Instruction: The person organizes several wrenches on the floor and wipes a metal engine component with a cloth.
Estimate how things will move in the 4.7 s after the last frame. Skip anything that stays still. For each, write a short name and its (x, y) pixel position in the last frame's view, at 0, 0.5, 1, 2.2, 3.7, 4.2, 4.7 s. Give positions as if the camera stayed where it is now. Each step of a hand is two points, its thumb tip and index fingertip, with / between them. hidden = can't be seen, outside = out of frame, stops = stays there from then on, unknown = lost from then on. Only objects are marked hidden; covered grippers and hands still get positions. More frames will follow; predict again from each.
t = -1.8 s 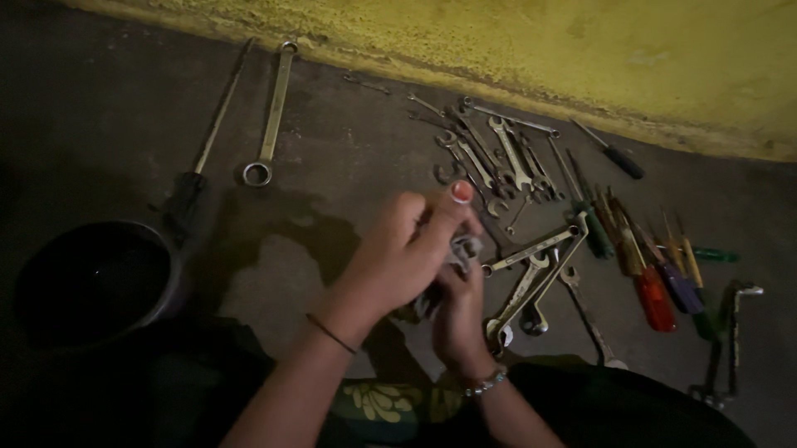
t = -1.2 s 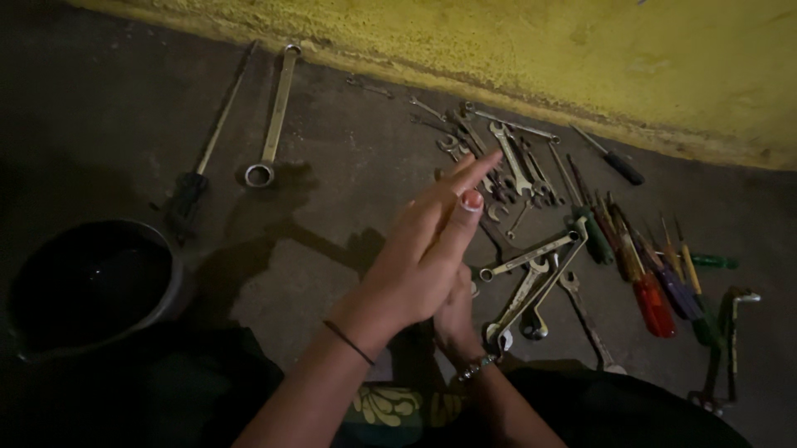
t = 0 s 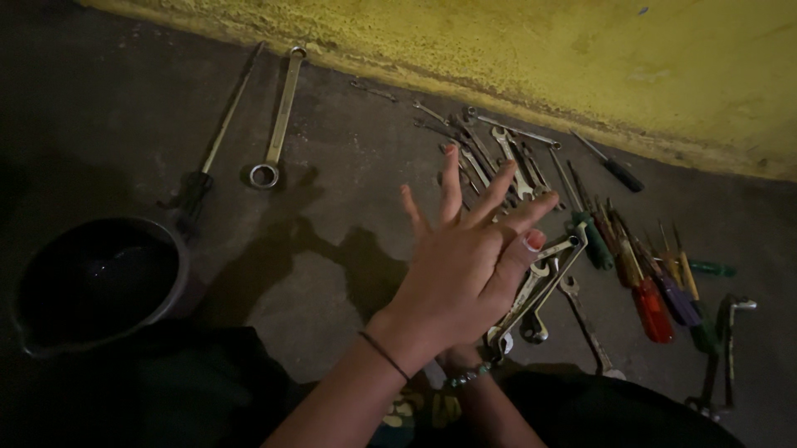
grey cloth rag: (433, 373) hidden hidden hidden (462, 318) hidden hidden
left hand: (537, 240)/(553, 204) (529, 238)/(550, 202) (528, 245)/(548, 208) (537, 248)/(553, 209) (490, 210)/(508, 186) (507, 223)/(529, 195) (491, 206)/(511, 180)
right hand: (441, 276)/(447, 249) (450, 271)/(447, 247) (449, 267)/(453, 245) (439, 277)/(449, 251) (414, 247)/(428, 227) (442, 255)/(444, 225) (431, 240)/(431, 234)

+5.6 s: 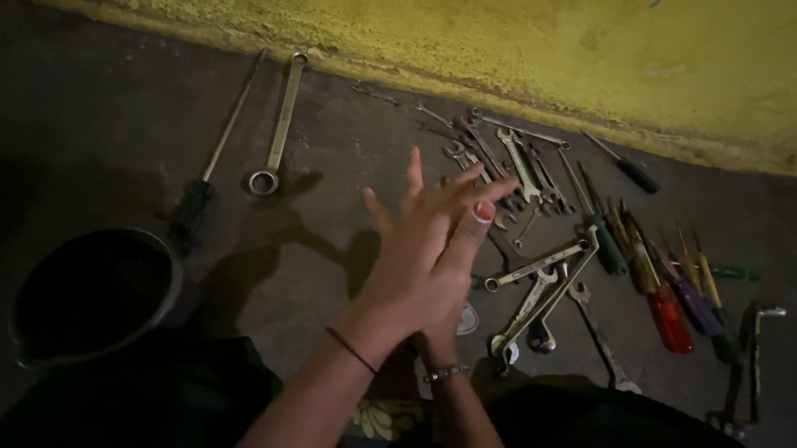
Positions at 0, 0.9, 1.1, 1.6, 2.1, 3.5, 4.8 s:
grey cloth rag: (466, 319) (466, 324) (467, 318) (470, 307) (512, 268) (544, 264) (563, 240)
large rusty open-end wrench: hidden hidden hidden (379, 251) (419, 238) (495, 263) (494, 243)
left hand: (491, 211)/(511, 187) (494, 211)/(518, 231) (500, 217)/(491, 274) (276, 148)/(288, 192) (328, 168)/(333, 193) (486, 285)/(494, 271) (533, 248)/(543, 227)
right hand: (416, 252)/(436, 232) (432, 263)/(441, 245) (429, 259)/(434, 250) (529, 259)/(494, 250) (524, 256)/(533, 249) (524, 256)/(524, 255) (536, 244)/(523, 229)

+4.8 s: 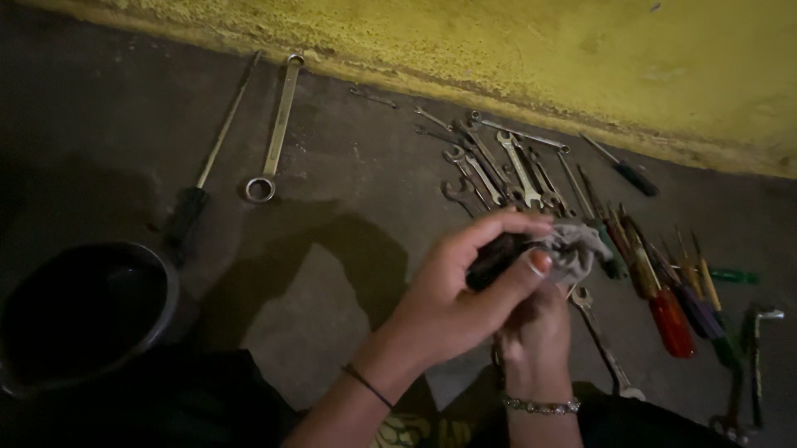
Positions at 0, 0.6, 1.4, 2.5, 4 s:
grey cloth rag: (570, 250) (641, 254) (518, 234) (566, 257) (455, 276)
large rusty open-end wrench: (501, 255) (566, 269) (472, 239) (476, 242) (338, 244)
left hand: (545, 265)/(554, 241) (543, 272)/(532, 292) (478, 232)/(479, 239) (458, 215)/(461, 229) (151, 156)/(221, 186)
right hand: (543, 254)/(528, 238) (630, 254)/(604, 233) (506, 250)/(509, 233) (626, 241)/(579, 224) (461, 262)/(448, 261)

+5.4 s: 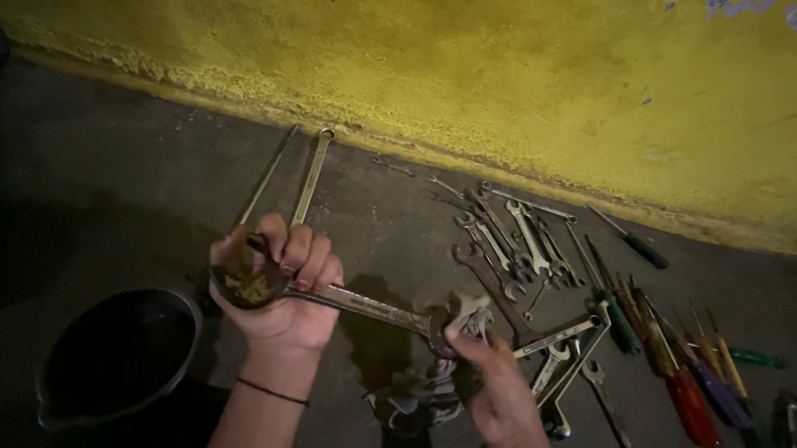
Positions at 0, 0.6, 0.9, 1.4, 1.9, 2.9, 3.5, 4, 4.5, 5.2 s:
grey cloth rag: (448, 348) (427, 357) (443, 354) (491, 335) (498, 315) stops
large rusty open-end wrench: (359, 305) (352, 309) (363, 319) (336, 312) (372, 299) (372, 245) (364, 213) stops
small thin dark wrench: (394, 167) (394, 167) (394, 167) (394, 167) (394, 167) (394, 167) (394, 167) (394, 167) (401, 174) (469, 213)
small thin silver wrench: (447, 188) (447, 188) (447, 188) (447, 188) (447, 188) (447, 188) (447, 188) (447, 188) (464, 197) (485, 209)
left hand: (231, 230)/(271, 254) (243, 235)/(287, 262) (263, 242)/(296, 272) (232, 234)/(254, 261) (283, 230)/(322, 272) (380, 275)/(370, 281) (389, 288)/(366, 281) (393, 290)/(363, 271) (386, 238)/(358, 209) (429, 234)/(405, 193)
right hand: (453, 326)/(460, 326) (438, 333)/(424, 319) (453, 344)/(432, 347) (501, 332)/(517, 329) (430, 291)/(432, 291) (375, 209)/(382, 209) (356, 256)/(369, 226) (355, 230)/(369, 216) (416, 185)/(417, 186) (482, 229)/(491, 223)

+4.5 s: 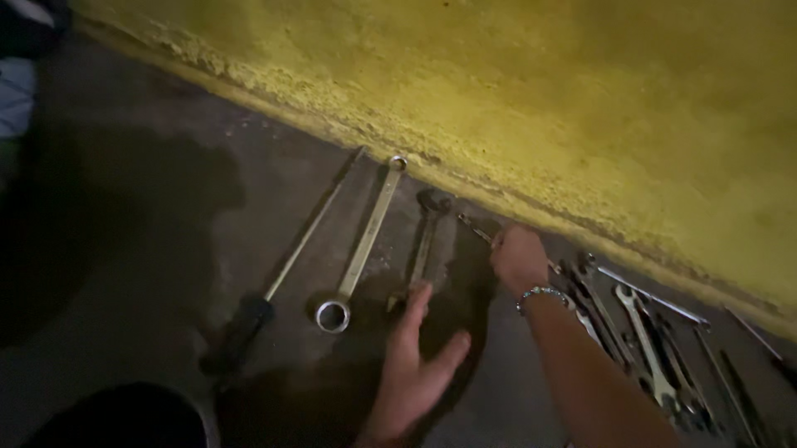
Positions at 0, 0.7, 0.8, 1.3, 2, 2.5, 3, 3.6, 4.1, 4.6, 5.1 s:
dark open-end wrench: (586, 419) (586, 419) (586, 419) (586, 419) outside outside outside outside outside outside outside
small thin dark wrench: (479, 231) (563, 298) (576, 308) (620, 342) (616, 330) stops
small thin silver wrench: (559, 279) (585, 297) (595, 307) (640, 340) (637, 332) stops
left hand: (465, 336)/(429, 283) (527, 343)/(498, 275) (529, 342)/(500, 275) (538, 348)/(508, 283) outside outside outside outside outside outside outside
right hand: (495, 247)/(494, 247) (580, 325)/(592, 318) (589, 334)/(603, 330) (637, 370)/(647, 364) outside outside outside outside outside outside outside

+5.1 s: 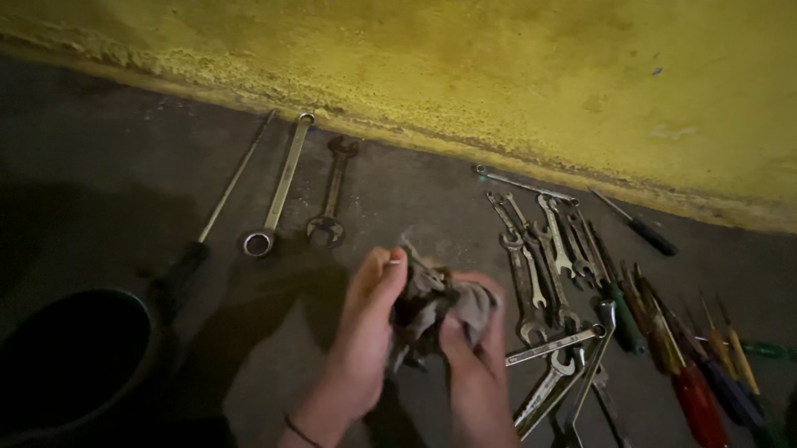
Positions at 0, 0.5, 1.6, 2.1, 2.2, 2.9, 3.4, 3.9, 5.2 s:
grey cloth rag: (438, 305) (466, 297) (507, 294) (497, 326) (487, 326) (426, 330) (407, 351) (435, 370) (415, 365)
dark open-end wrench: (418, 307) (451, 300) (485, 314) (492, 313) (490, 317) (406, 287) (374, 292) (384, 309) (344, 315)
left hand: (393, 252)/(404, 268) (426, 286)/(466, 286) (473, 324)/(473, 328) (468, 314)/(476, 307) (461, 313)/(472, 302) (367, 261)/(374, 256) (325, 234)/(331, 233) (268, 218)/(307, 229) (213, 247)/(259, 258)
right hand: (442, 323)/(448, 281) (457, 317)/(477, 276) (509, 307)/(485, 284) (551, 314)/(500, 276) (511, 321)/(469, 298) (435, 337)/(439, 314) (403, 337)/(414, 331) (480, 308)/(440, 317) (435, 321)/(430, 332)

